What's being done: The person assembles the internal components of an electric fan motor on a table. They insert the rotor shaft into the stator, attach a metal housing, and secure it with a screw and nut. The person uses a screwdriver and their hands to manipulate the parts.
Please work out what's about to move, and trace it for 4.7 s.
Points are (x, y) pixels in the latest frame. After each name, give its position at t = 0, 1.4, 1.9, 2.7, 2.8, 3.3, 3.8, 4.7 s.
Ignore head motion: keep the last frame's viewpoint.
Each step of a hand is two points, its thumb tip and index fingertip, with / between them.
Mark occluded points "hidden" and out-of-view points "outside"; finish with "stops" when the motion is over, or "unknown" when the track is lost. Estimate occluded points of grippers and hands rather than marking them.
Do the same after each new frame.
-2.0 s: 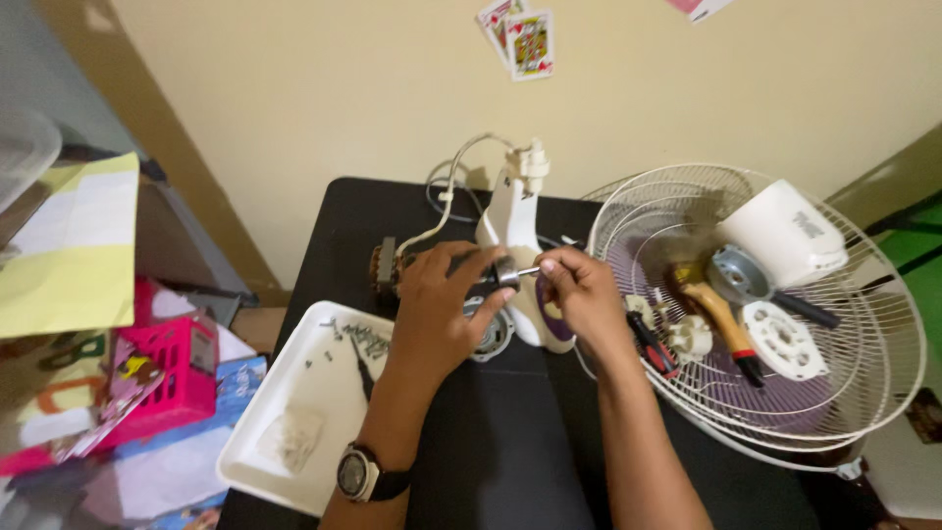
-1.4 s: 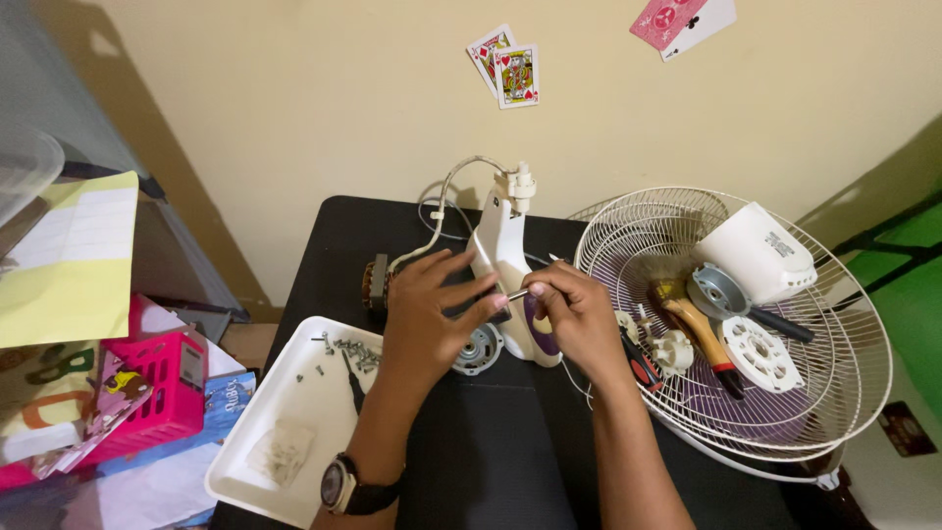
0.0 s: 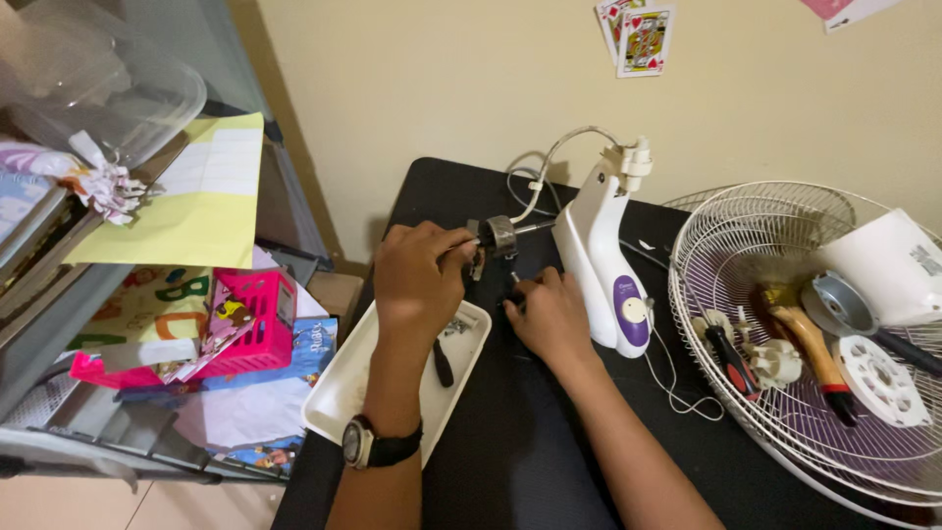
metal rotor with shaft: (500, 236) (634, 245) (653, 252) (672, 253) (669, 250) (655, 238) (660, 253) (651, 261)
black plastic finned spacer: (483, 234) (616, 244) (635, 253) (662, 255) (660, 252) (634, 242) (639, 254) (630, 260)
black plastic finned spacer: (514, 296) (736, 252) (734, 253) (741, 254) (742, 252) (773, 257) (787, 249) (729, 266)
left hand: (470, 244)/(469, 237) (602, 250)/(597, 242) (620, 258)/(619, 246) (641, 262)/(644, 250) (633, 265)/(639, 249) (620, 250)/(618, 234) (626, 259)/(627, 242) (614, 268)/(619, 251)
right hand: (508, 305)/(517, 291) (763, 251)/(739, 254) (755, 255)/(736, 248) (759, 246)/(735, 244) (756, 249)/(743, 236) (782, 268)/(780, 235) (810, 259)/(788, 229) (738, 272)/(745, 254)

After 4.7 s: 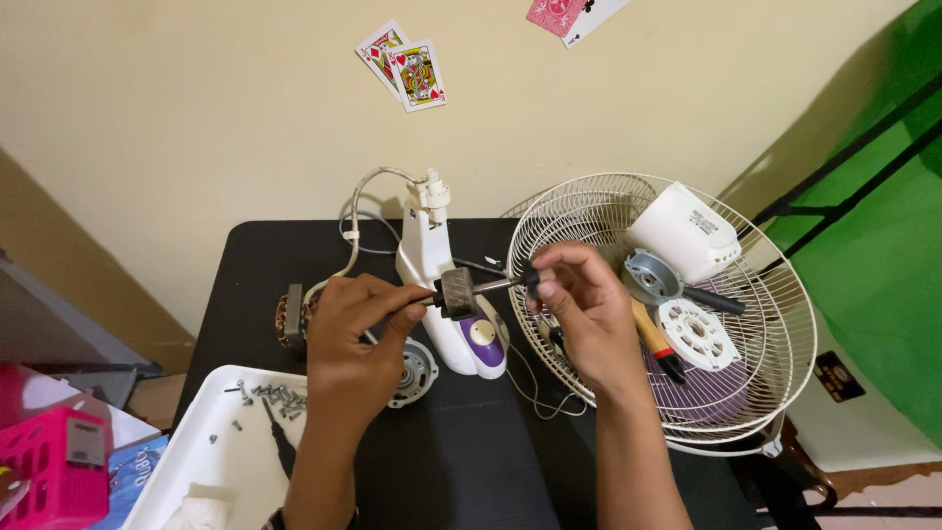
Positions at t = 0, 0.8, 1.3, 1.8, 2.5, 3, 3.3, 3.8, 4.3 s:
metal rotor with shaft: (458, 291) (462, 300) (466, 306) (458, 307) (488, 298) (498, 302) (497, 302) (475, 303) (470, 315)
black plastic finned spacer: (439, 296) (444, 303) (447, 308) (439, 309) (471, 303) (492, 307) (490, 305) (455, 306) (449, 317)
black plastic finned spacer: (530, 278) (501, 297) (486, 306) (479, 305) (509, 295) (504, 297) (501, 299) (496, 301) (492, 315)
left hand: (425, 307)/(425, 290) (432, 307)/(433, 292) (434, 310)/(436, 293) (431, 311)/(431, 296) (440, 313)/(446, 300) (465, 324)/(469, 304) (448, 325)/(460, 303) (437, 311)/(436, 298) (438, 311)/(440, 308)
right hand: (539, 282)/(540, 265) (515, 305)/(515, 284) (498, 316)/(498, 292) (490, 315)/(493, 294) (510, 298)/(508, 282) (520, 295)/(515, 283) (517, 294)/(514, 283) (505, 311)/(504, 287) (504, 325)/(505, 303)

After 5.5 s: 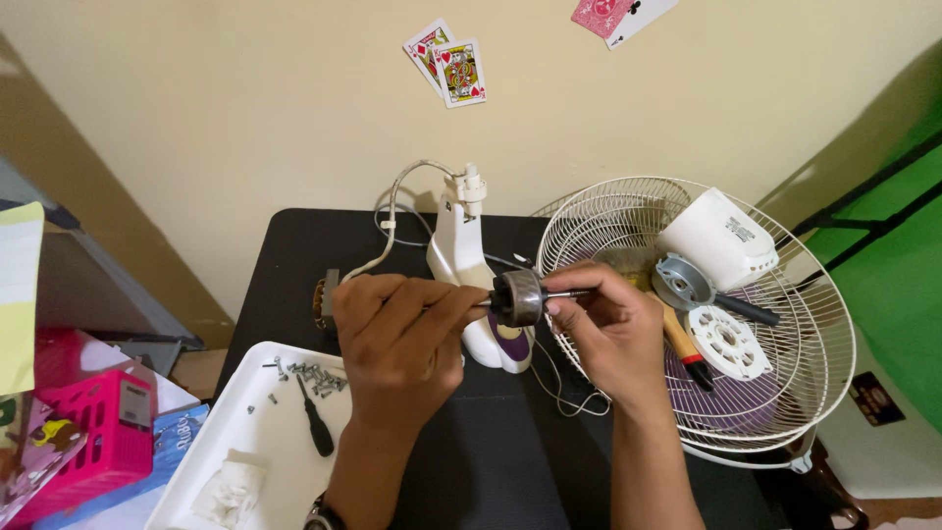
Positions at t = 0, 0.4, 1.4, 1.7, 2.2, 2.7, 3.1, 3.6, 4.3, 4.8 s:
metal rotor with shaft: (520, 297) (520, 291) (465, 306) (490, 299) (494, 302) (501, 298) (449, 323) (447, 355) hidden hidden
black plastic finned spacer: (500, 300) (501, 293) (482, 306) (506, 301) (510, 303) (515, 301) hidden hidden hidden hidden
black plastic finned spacer: (542, 296) (513, 300) (450, 307) (478, 299) (481, 302) (486, 297) hidden hidden hidden hidden
round metal motor housing with pin: (440, 361) (440, 361) (440, 361) (440, 361) (432, 362) (398, 343) (363, 325) (380, 335) (442, 354) (458, 323)
left hand: (479, 298)/(472, 291) (482, 299)/(475, 288) (414, 320)/(406, 288) (413, 347)/(396, 321) (404, 357)/(395, 356) (371, 324)/(364, 306) (339, 303)/(332, 286) (367, 311)/(364, 291) (424, 327)/(423, 308) (450, 334)/(422, 285)
right hand: (548, 303)/(549, 285) (547, 296)/(550, 281) (494, 305)/(494, 303) (515, 301)/(518, 300) (516, 305)/(521, 307) (522, 297)/(523, 302) (469, 322)/(473, 323) (453, 356)/(455, 357) (492, 304)/(476, 307) (495, 294)/(483, 305)

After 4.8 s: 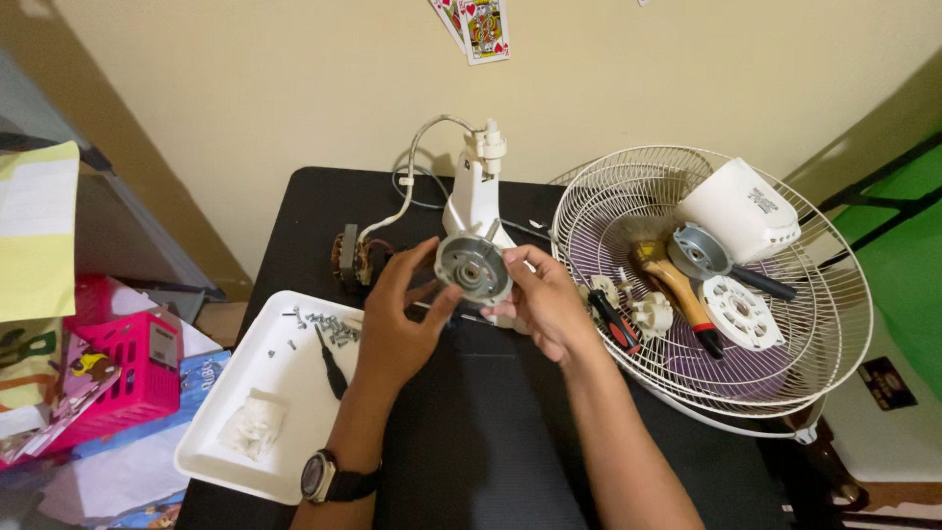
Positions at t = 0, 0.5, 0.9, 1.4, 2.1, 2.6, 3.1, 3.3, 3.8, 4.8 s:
metal rotor with shaft: hidden hidden hidden (448, 308) (486, 273) (546, 260) (544, 267) (544, 267) (561, 266) (564, 271)
black plastic finned spacer: hidden hidden hidden (462, 311) (503, 275) (560, 263) (559, 268) (559, 268) hidden hidden
black plastic finned spacer: hidden hidden hidden (437, 306) (473, 271) (532, 260) (529, 268) (529, 268) (550, 266) (556, 271)
round metal motor housing with pin: (473, 271) (443, 270) (433, 264) (380, 264) (370, 257) (399, 262) (418, 279) (419, 283) (447, 309) (435, 317)
left hand: (463, 287)/(438, 239) (473, 310)/(413, 226) (450, 294)/(407, 229) (379, 257)/(365, 226) (350, 248)/(350, 220) (369, 258)/(382, 231) (374, 264)/(415, 253) (374, 264)/(416, 250) (419, 279)/(433, 285) (454, 283)/(444, 253)
right hand: (508, 253)/(496, 264) (485, 272)/(478, 279) (477, 271)/(468, 279) (464, 319)/(471, 304) (514, 278)/(510, 270) (567, 265)/(563, 261) (563, 269)/(559, 270) (567, 269)/(561, 274) (584, 268)/(578, 278) (586, 269)/(576, 280)

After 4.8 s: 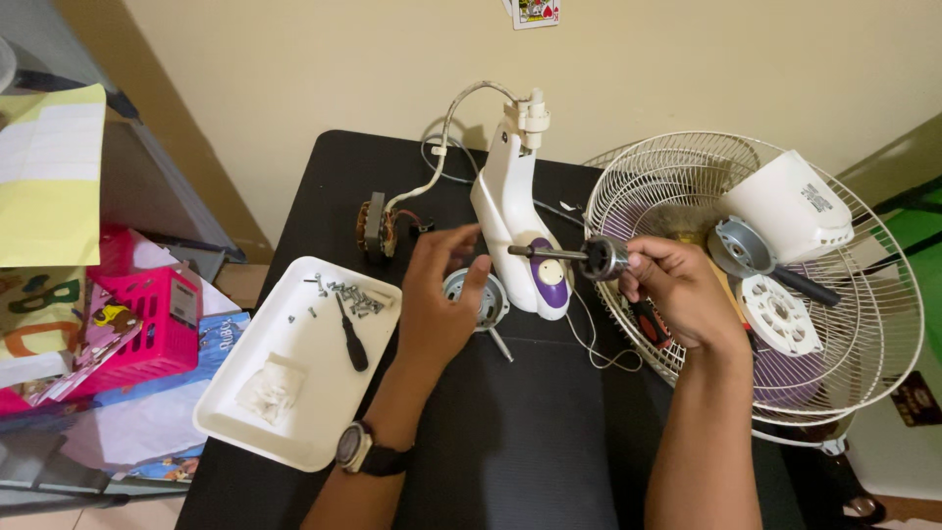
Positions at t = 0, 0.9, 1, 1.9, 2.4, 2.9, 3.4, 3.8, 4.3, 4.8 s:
metal rotor with shaft: (602, 258) (590, 262) (587, 260) (576, 265) (568, 265) (559, 270) (556, 266) (556, 264) (553, 251) (524, 242)
black plastic finned spacer: (593, 258) (582, 262) (579, 260) (569, 267) (559, 266) (547, 272) (546, 268) (544, 265) (537, 250) (504, 238)
left hand: (488, 261)/(480, 229) (524, 272)/(514, 251) (522, 270)/(512, 248) (524, 281)/(524, 259) (531, 280)/(523, 257) (541, 289)/(532, 262) (522, 280)/(518, 261) (532, 279)/(521, 258) (522, 268)/(523, 248) (539, 276)/(506, 219)
right hand: (626, 257)/(614, 268) (613, 259)/(596, 263) (610, 257)/(593, 261) (594, 263)/(579, 265) (585, 262)/(571, 267) (574, 263)/(559, 270) (576, 260)/(560, 266) (574, 260)/(559, 261) (577, 254)/(563, 256) (568, 257)/(561, 238)

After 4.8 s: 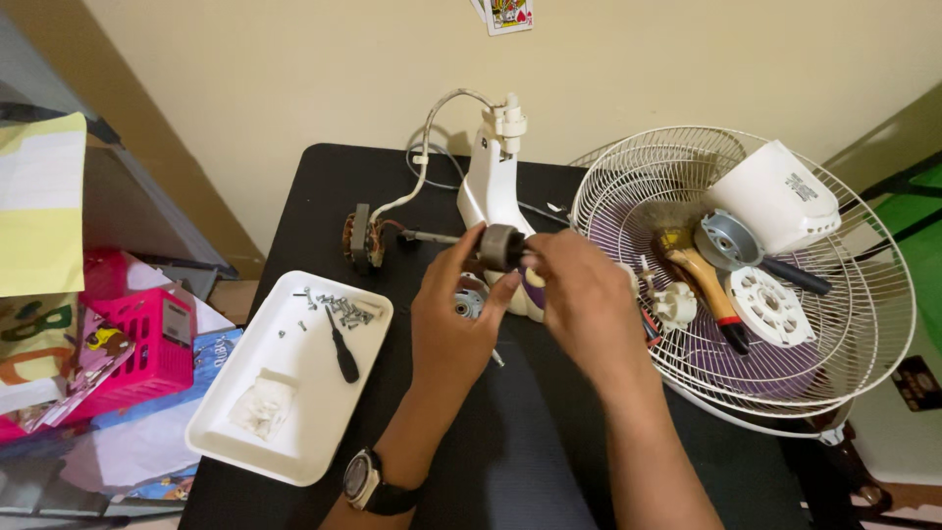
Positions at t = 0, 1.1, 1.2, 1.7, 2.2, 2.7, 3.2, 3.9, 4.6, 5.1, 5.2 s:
metal rotor with shaft: (499, 247) (491, 242) (496, 246) (480, 236) (475, 239) (473, 239) (469, 233) (490, 242) (464, 235) (483, 242) (495, 247)
black plastic finned spacer: (517, 250) (507, 246) (513, 248) (551, 247) (669, 251) (641, 246) (598, 251) (605, 254) (581, 244) (544, 250) (528, 251)
left hand: (516, 280)/(481, 225) (503, 273)/(483, 218) (510, 276)/(486, 219) (500, 267)/(464, 212) (495, 275)/(452, 213) (492, 274)/(450, 211) (478, 263)/(453, 207) (510, 279)/(469, 215) (493, 271)/(438, 208) (507, 277)/(454, 214) (516, 281)/(468, 222)
right hand: (543, 261)/(534, 243) (527, 278)/(529, 236) (523, 275)/(527, 236) (553, 262)/(563, 234) (689, 267)/(659, 240) (657, 262)/(646, 233) (607, 268)/(611, 239) (616, 269)/(612, 238) (586, 255)/(592, 229) (551, 269)/(561, 235) (537, 268)/(545, 237)

